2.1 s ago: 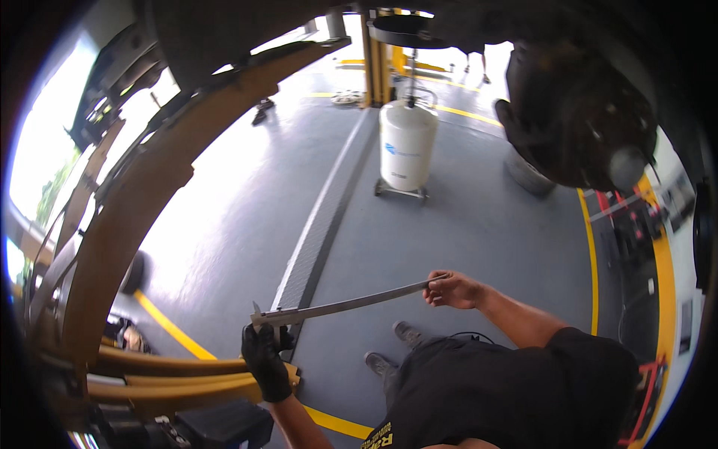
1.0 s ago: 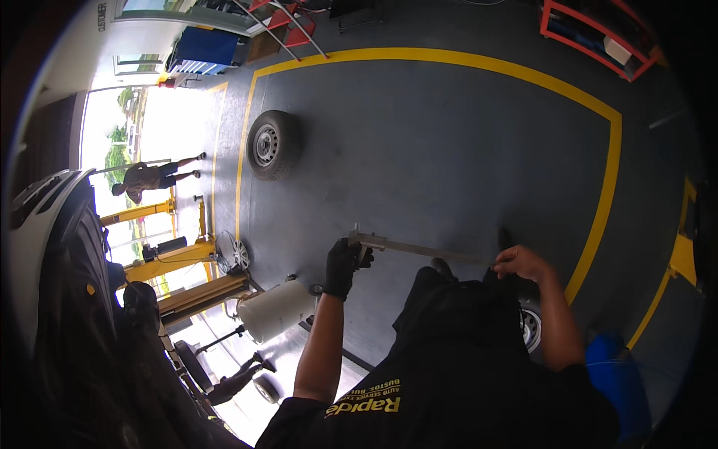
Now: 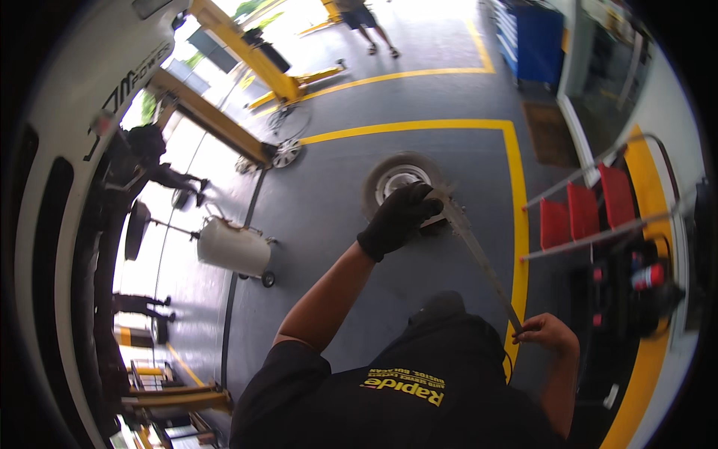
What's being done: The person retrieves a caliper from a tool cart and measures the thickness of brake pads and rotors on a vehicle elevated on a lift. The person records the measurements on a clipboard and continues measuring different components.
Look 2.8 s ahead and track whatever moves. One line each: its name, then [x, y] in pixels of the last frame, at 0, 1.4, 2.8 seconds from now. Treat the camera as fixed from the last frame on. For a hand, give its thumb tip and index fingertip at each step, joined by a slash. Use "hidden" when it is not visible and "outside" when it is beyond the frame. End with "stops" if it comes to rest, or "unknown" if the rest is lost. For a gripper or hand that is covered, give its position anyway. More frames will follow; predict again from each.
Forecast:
steel vernier caliper: [476, 249] [317, 52] [192, 148]
left hand: [440, 200]/[441, 195] [292, 43]/[293, 48] [187, 148]/[188, 152]
right hand: [519, 339]/[515, 334] [365, 51]/[366, 55] [147, 149]/[136, 160]

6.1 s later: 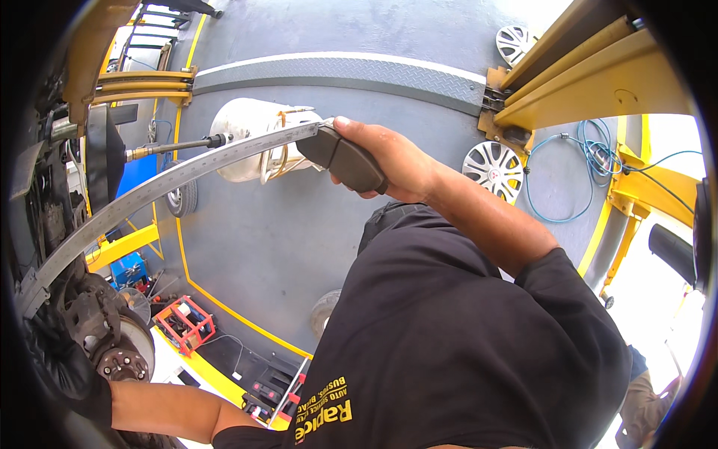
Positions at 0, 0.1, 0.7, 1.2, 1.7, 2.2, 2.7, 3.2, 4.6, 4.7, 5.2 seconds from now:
steel vernier caliper: [151, 187] [151, 189] [155, 179] [146, 183] [180, 204] [180, 206] [185, 199] [206, 230] [219, 275] [221, 273] [328, 285]
dark brake pad: [342, 159] [343, 158] [350, 146] [360, 147] [414, 118] [412, 123] [411, 125] [407, 111] hidden hidden hidden
right hand: [341, 120]/[318, 149] [342, 118]/[319, 148] [351, 108]/[329, 139] [358, 106]/[343, 138] [409, 87]/[387, 114] [408, 91]/[386, 120] [409, 90]/[386, 120] [404, 74]/[398, 112] [113, 42]/[130, 18] [104, 48]/[120, 23] [376, 277]/[378, 243]

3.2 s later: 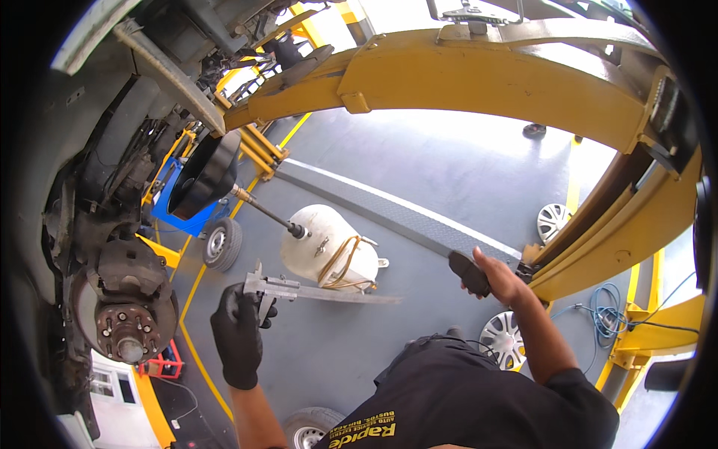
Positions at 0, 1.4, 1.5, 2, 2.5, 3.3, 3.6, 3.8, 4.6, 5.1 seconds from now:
steel vernier caliper: [317, 294] [291, 332] [294, 332] [389, 369] outside [651, 374] [678, 284] [679, 236] [648, 115] [611, 69]
left hand: [250, 293]/[258, 287] [237, 316]/[249, 315] [239, 315]/[251, 313] [324, 329]/[340, 328] [513, 436]/[512, 442] [656, 344]/[651, 348] [675, 255]/[672, 261] [668, 211]/[668, 215] [638, 111]/[637, 115] [605, 69]/[605, 72]
right hand: [475, 248]/[462, 272] [312, 111]/[328, 103] [310, 110]/[324, 102] [424, 372]/[431, 351] outside [649, 386]/[648, 383] [680, 293]/[677, 293] [684, 241]/[681, 241] [653, 115]/[652, 117] [614, 69]/[613, 69]

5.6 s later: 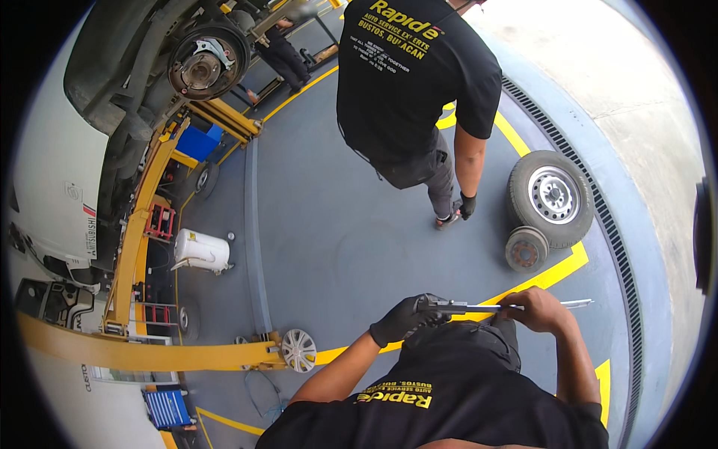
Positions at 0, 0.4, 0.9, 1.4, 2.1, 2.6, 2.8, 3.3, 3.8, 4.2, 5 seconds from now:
steel vernier caliper: [488, 309] [484, 250] [464, 227] [474, 228] [475, 224] [476, 224] [476, 224] [476, 222] [468, 223] [461, 226] [598, 211]
left hand: [438, 319]/[446, 307] [443, 258]/[446, 252] [440, 238]/[441, 234] [452, 235]/[453, 231] [451, 230]/[453, 226] [451, 230]/[453, 226] [452, 230]/[453, 226] [452, 228]/[453, 224] [445, 229]/[446, 226] [430, 228]/[432, 230] [545, 211]/[542, 193]
right hand: [504, 317]/[501, 309] [496, 249]/[494, 250] [469, 226]/[468, 228] [479, 226]/[477, 227] [480, 223]/[478, 224] [481, 223]/[478, 223] [480, 222]/[478, 223] [481, 221]/[479, 222] [475, 223]/[472, 224] [470, 226]/[469, 224] [618, 224]/[616, 205]

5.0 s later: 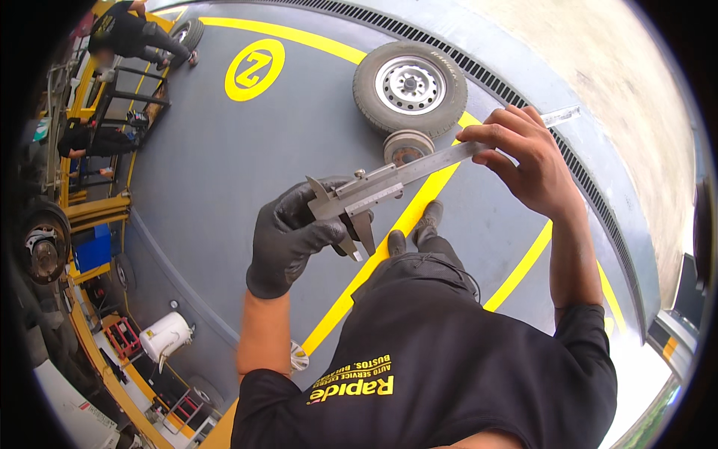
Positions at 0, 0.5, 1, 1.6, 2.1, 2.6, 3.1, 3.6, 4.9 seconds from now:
steel vernier caliper: [432, 163] [522, 207] [628, 111] hidden hidden outside outside outside [208, 37]
left hand: [343, 224]/[341, 181] [425, 272]/[426, 204] [601, 110]/[582, 77] unknown
right hand: [476, 156]/[463, 134] [557, 206]/[558, 180] [637, 129]/[638, 110] unknown

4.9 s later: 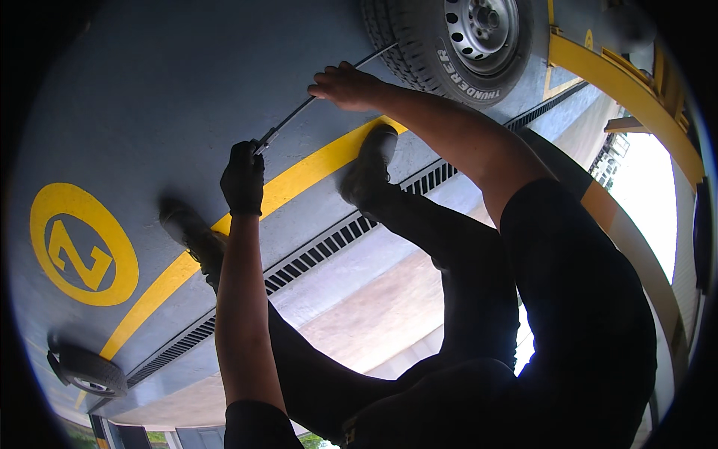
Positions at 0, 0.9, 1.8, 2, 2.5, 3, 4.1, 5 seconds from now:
steel vernier caliper: [307, 103] [310, 105] [314, 106] [313, 139] [566, 399] outside outside hidden
left hand: [257, 152]/[254, 144] [262, 153]/[259, 145] [266, 159]/[262, 149] [267, 203]/[264, 194] outside unknown
right hand: [330, 92]/[316, 92] [335, 93]/[322, 94] [337, 96]/[326, 97] [333, 124]/[324, 123] [594, 332]/[602, 327] [641, 393]/[654, 399] [623, 409]/[633, 410] unknown

